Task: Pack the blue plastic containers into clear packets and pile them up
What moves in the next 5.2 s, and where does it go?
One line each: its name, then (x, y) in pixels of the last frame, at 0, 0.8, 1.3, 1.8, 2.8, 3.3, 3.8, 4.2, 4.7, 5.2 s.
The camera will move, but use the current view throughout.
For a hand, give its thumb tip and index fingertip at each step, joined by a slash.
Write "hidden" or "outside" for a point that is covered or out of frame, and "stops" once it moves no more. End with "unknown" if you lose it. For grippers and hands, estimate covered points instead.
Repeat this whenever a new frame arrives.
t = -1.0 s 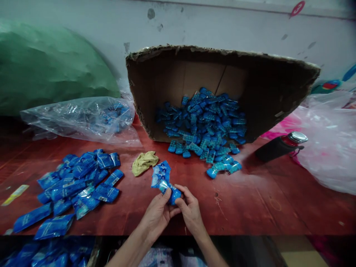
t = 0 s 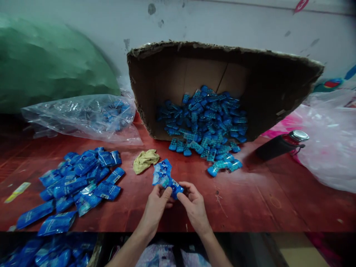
blue container in printed sleeve: (172, 187) (168, 191) (167, 189) (142, 183) (87, 171) (87, 171) (87, 171) hidden hidden hidden
blue printed packet sleeve: hidden hidden hidden (161, 176) (161, 175) (156, 183) (163, 185) (168, 186) (172, 184) (169, 190)
right hand: (177, 194)/(177, 185) (175, 197)/(174, 187) (175, 195)/(173, 183) (168, 185)/(165, 179) (165, 182)/(165, 183) (163, 187)/(161, 178) (168, 181)/(167, 187) (172, 181)/(173, 186) (180, 178)/(179, 189) (223, 167)/(226, 164)

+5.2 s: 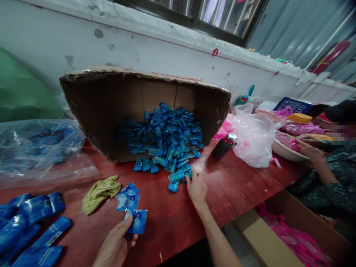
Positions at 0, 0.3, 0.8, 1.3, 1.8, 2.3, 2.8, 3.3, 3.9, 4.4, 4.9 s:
blue printed packet sleeve: (136, 222) (132, 230) (131, 226) (128, 227) (127, 222) (127, 225) (133, 225) (134, 226) (135, 225) (134, 227) (7, 247)
blue plastic container: (179, 175) (179, 175) (179, 175) (149, 184) (145, 214) (142, 222) (136, 226) (136, 228) (136, 227) (135, 228) (9, 246)
left hand: (137, 215)/(134, 220) (130, 218)/(129, 229) (127, 221)/(130, 227) (121, 222)/(121, 233) (118, 220)/(121, 225) (117, 222)/(121, 229) (125, 222)/(128, 219) (130, 222)/(136, 215) (132, 222)/(138, 223) (132, 225)/(139, 226) outside
right hand: (189, 175)/(192, 172) (172, 191)/(174, 184) (137, 219)/(137, 208) (150, 189)/(148, 179) (146, 221)/(144, 204) (146, 232)/(139, 215) (139, 231)/(132, 217) (137, 242)/(136, 209) (138, 234)/(136, 211) (134, 241)/(131, 216) (129, 203)/(127, 195)

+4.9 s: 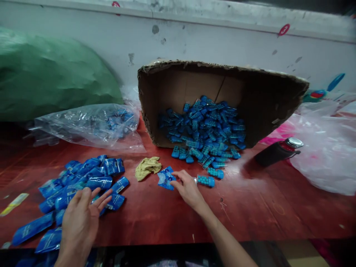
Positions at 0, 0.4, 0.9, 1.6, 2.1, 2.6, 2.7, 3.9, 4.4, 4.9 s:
blue printed packet sleeve: (165, 181) (165, 181) (165, 181) (166, 194) (171, 193) (168, 194) (167, 192) (170, 195) (170, 196) (177, 200)
blue plastic container: (193, 186) (193, 186) (193, 186) (193, 186) (193, 186) (186, 188) (188, 190) (184, 202) (177, 202) (180, 203)
left hand: (94, 186)/(96, 184) (146, 175)/(142, 164) (154, 187)/(149, 181) (167, 191)/(166, 194) (174, 189)/(174, 193) (165, 192)/(166, 197) (164, 191)/(165, 197) (169, 191)/(170, 194) (170, 195)/(173, 194) (178, 203)/(181, 196)
right hand: (171, 181)/(169, 174) (152, 165)/(150, 165) (172, 182)/(171, 183) (171, 190)/(172, 196) (176, 187)/(178, 198) (189, 190)/(187, 182) (188, 189)/(187, 184) (186, 200)/(183, 195) (182, 210)/(179, 191) (184, 215)/(180, 188)

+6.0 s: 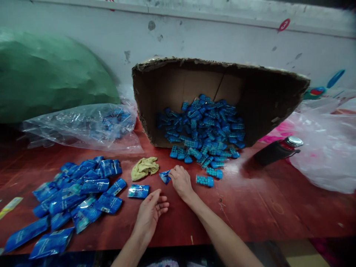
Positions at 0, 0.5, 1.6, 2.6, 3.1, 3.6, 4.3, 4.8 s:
blue printed packet sleeve: (165, 177) (166, 188) (171, 192) (170, 192) (171, 192) (172, 191) (179, 198) (178, 199)
blue plastic container: (205, 181) (205, 181) (205, 181) (185, 195) (183, 197) (178, 195) (182, 201) (181, 200)
left hand: (161, 192)/(161, 190) (165, 191)/(163, 189) (175, 191)/(175, 193) (166, 191)/(168, 195) (165, 190)/(167, 194) (171, 189)/(174, 193) (179, 199)/(182, 197) (181, 199)/(183, 199)
right hand: (170, 174)/(170, 176) (173, 191)/(169, 190) (177, 188)/(178, 198) (187, 201)/(184, 189) (185, 206)/(180, 193) (183, 203)/(179, 192) (184, 219)/(179, 185) (184, 215)/(180, 187)

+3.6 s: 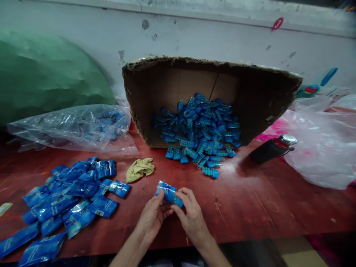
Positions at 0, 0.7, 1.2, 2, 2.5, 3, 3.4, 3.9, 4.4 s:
blue printed packet sleeve: (166, 192) (173, 200) (173, 200) hidden hidden hidden hidden hidden hidden
blue plastic container: (172, 197) (176, 203) (175, 201) hidden hidden hidden hidden hidden hidden
pile of blue packed containers: (66, 198) (66, 198) (66, 198) (64, 203) (63, 201) (43, 221) (55, 191) (64, 188) (49, 199)
left hand: (165, 190)/(168, 195) (173, 201)/(176, 198) (175, 200)/(178, 200) (107, 170)/(106, 161) unknown
right hand: (177, 204)/(173, 194) (177, 221)/(173, 186) (178, 217)/(174, 189) (107, 224)/(112, 189) (102, 229)/(101, 199) outside/(63, 238) outside (88, 182)/(94, 167) (67, 186)/(73, 175)

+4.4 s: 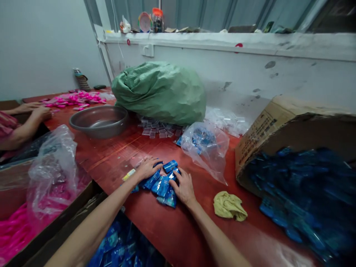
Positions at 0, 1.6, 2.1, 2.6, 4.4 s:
small blue packet: (179, 142) (166, 164) (151, 207) hidden hidden
right hand: (171, 180)/(173, 171) (163, 170)/(167, 160) (167, 227)/(161, 215) (224, 208)/(219, 201) (195, 147)/(196, 145)

